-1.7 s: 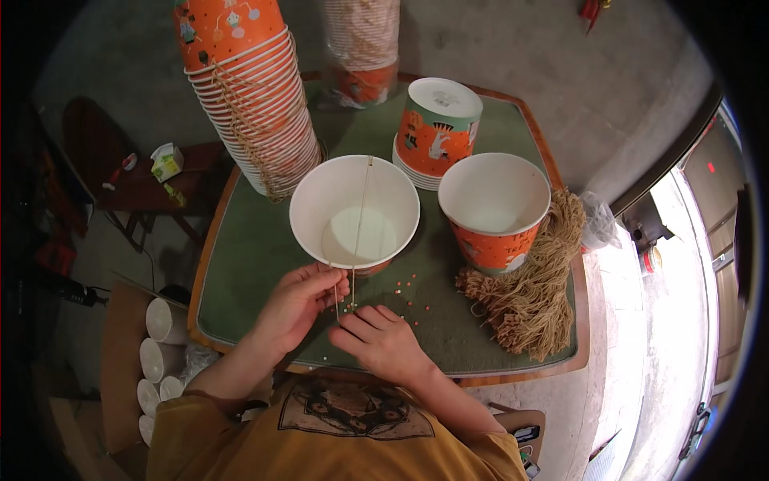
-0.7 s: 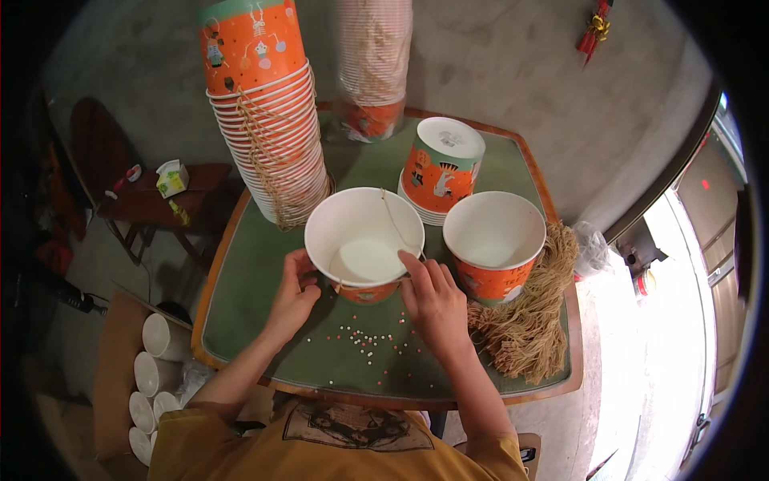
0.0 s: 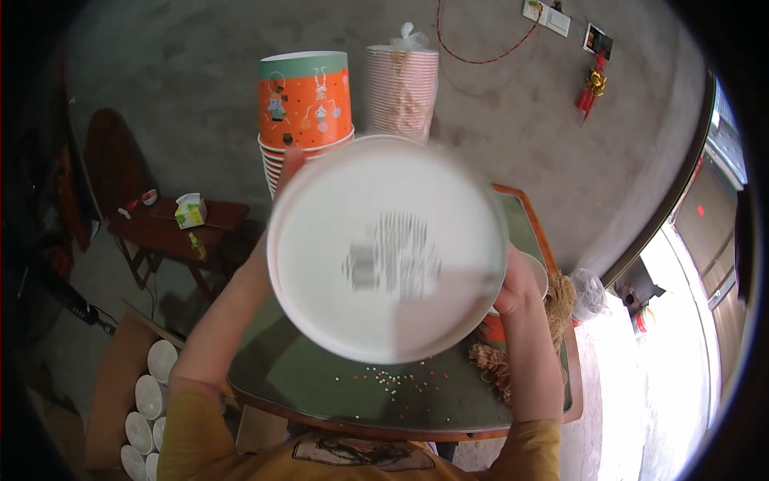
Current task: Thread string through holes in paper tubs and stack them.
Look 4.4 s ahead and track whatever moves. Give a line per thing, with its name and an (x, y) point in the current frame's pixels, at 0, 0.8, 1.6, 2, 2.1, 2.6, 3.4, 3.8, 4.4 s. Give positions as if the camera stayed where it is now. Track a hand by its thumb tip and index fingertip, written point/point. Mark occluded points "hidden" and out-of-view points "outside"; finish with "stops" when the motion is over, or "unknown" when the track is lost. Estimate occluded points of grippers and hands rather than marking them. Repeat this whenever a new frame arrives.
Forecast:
orange paper tub: (387, 250) (314, 18) (306, 69) (305, 81) (306, 83) (309, 101) stops
orange paper tub: (529, 283) (529, 283) (529, 283) (529, 283) (529, 283) (529, 283) (452, 289) (432, 296) (434, 292)
piece of twine: (374, 208) (301, 90) (298, 156) (298, 164) (299, 167) hidden hidden hidden hidden
left hand: (334, 301)/(303, 164) (309, 42)/outside (301, 87)/(257, 41) (301, 97)/(257, 60) unknown
right hand: (459, 218)/(473, 239) (390, 26)/(383, 8) (357, 83)/(353, 66) (355, 94)/(350, 76) (355, 96)/(350, 80) (447, 195)/(438, 183) (535, 346)/(535, 340) (525, 327)/(529, 325) (514, 363)/(514, 354)

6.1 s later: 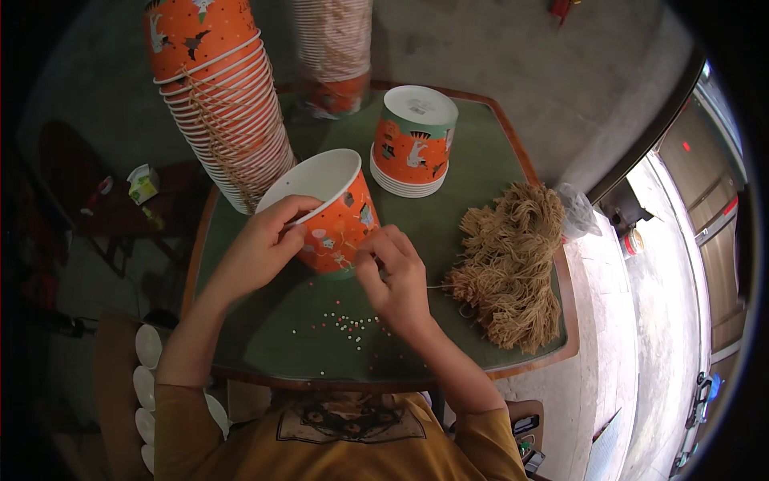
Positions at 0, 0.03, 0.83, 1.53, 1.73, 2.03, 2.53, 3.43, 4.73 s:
orange paper tub: (322, 212) (320, 211) (323, 212) (325, 211) (322, 214) (322, 214) (328, 218) (346, 231) (351, 230)
piece of twine: (430, 286) (430, 285) (431, 284) (434, 286) (436, 284) (436, 285) (439, 285) (385, 250) (375, 267)
left hand: (303, 228)/(322, 209) (301, 227)/(320, 208) (321, 249)/(334, 235) (324, 254)/(336, 235) (325, 258)/(337, 238) (331, 264)/(349, 235) (350, 261)/(365, 245) (385, 265)/(393, 240) (391, 253)/(394, 258)
right hand: (359, 260)/(364, 257) (358, 259)/(363, 255) (356, 272)/(360, 266) (359, 272)/(364, 265) (363, 263)/(368, 260) (363, 258)/(370, 257) (365, 260)/(373, 260) (389, 252)/(389, 257) (384, 273)/(394, 269)

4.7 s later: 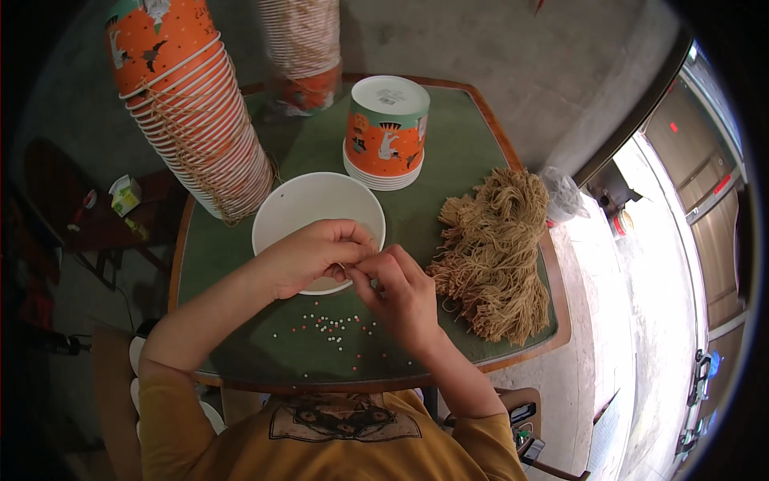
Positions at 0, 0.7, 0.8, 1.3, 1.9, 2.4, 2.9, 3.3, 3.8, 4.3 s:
piece of twine: (348, 267) (368, 253) (369, 254) (370, 254) (377, 260) (383, 262) (383, 248) (374, 254) (370, 263) (381, 268)
left hand: (364, 252)/(369, 256) (357, 258)/(363, 246) (356, 257)/(363, 247) (368, 259)/(372, 259) (370, 259)/(368, 263) (370, 263)/(368, 264) (369, 261)/(371, 262) (363, 256)/(369, 251) (362, 260)/(370, 247) (362, 263)/(382, 244)
right hand: (359, 272)/(367, 268) (385, 259)/(380, 252) (384, 258)/(381, 252) (382, 253)/(381, 249) (380, 274)/(391, 264) (396, 267)/(398, 268) (369, 277)/(381, 272) (364, 278)/(370, 267) (374, 273)/(382, 260) (368, 271)/(379, 260)

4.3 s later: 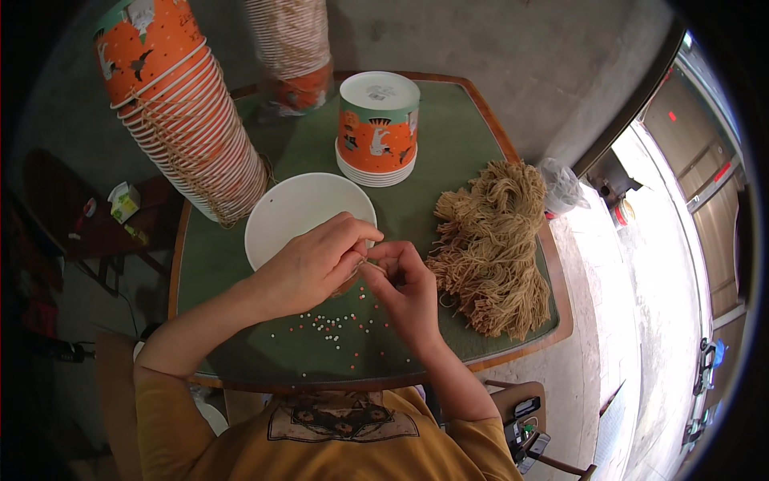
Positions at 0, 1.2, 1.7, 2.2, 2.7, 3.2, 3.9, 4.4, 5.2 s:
piece of twine: (374, 265) (366, 269) (366, 269) (367, 265) (370, 267) (370, 275) (364, 274) (361, 288) (357, 339)
left hand: (354, 260)/(373, 240) (352, 276)/(347, 267) (349, 272)/(340, 263) (351, 268)/(346, 254) (353, 271)/(355, 244) (353, 273)/(360, 246) (349, 266)/(351, 261) (353, 266)/(352, 265) (351, 273)/(354, 262)
right hand: (361, 268)/(372, 256) (362, 276)/(372, 272) (362, 276)/(371, 269) (361, 273)/(368, 271) (366, 275)/(379, 266) (364, 281)/(375, 271) (374, 277)/(374, 279) (365, 295)/(364, 296) (355, 289)/(365, 280)

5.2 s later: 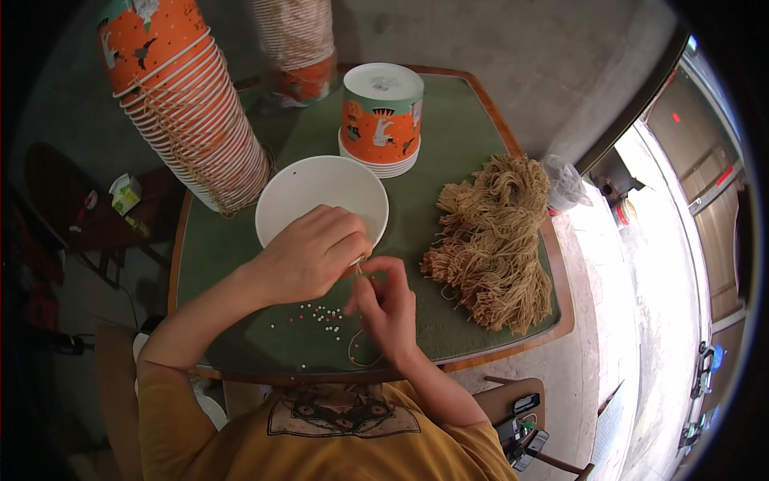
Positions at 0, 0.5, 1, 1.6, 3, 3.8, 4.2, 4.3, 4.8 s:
orange paper tub: (322, 213) (322, 213) (326, 212) (317, 212) (304, 198) (282, 232) stops
piece of twine: (358, 331) (359, 333) (356, 316) (326, 314) (374, 295) (341, 220) (338, 222) (328, 218) (336, 222)
left hand: (353, 263)/(357, 252) (352, 263)/(356, 255) (338, 264)/(343, 253) (316, 287)/(330, 285) (351, 252)/(326, 196) (270, 264)/(260, 251) (354, 320)/(352, 309) (348, 318)/(346, 307) (302, 288)/(299, 273)
right hand: (357, 280)/(367, 271) (360, 277)/(366, 274) (356, 288)/(357, 286) (327, 329)/(315, 337) (481, 334)/(462, 332) (402, 205)/(388, 193) (390, 254)/(384, 241) (378, 292)/(371, 268) (340, 297)/(344, 293)

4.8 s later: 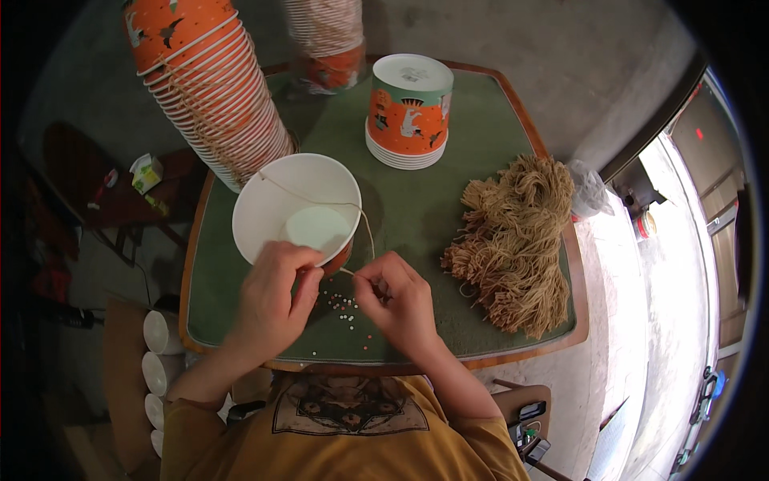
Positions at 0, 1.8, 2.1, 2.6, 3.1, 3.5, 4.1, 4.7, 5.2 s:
piece of twine: (358, 209) (293, 204) (297, 205) (333, 201) (295, 210) (292, 209) (272, 221) (290, 217) (277, 221)
left hand: (319, 272)/(317, 257) (344, 231)/(345, 232) (348, 239)/(352, 240) (353, 235)/(355, 239) (357, 252)/(351, 240) (355, 242)/(353, 232) (351, 231)/(356, 232) (343, 251)/(355, 232) (346, 249)/(354, 231)
right hand: (357, 285)/(362, 281) (376, 239)/(375, 227) (363, 222)/(363, 214) (373, 243)/(377, 230) (373, 241)/(377, 233) (372, 238)/(376, 237) (360, 258)/(354, 248) (363, 254)/(370, 237) (364, 250)/(369, 243)

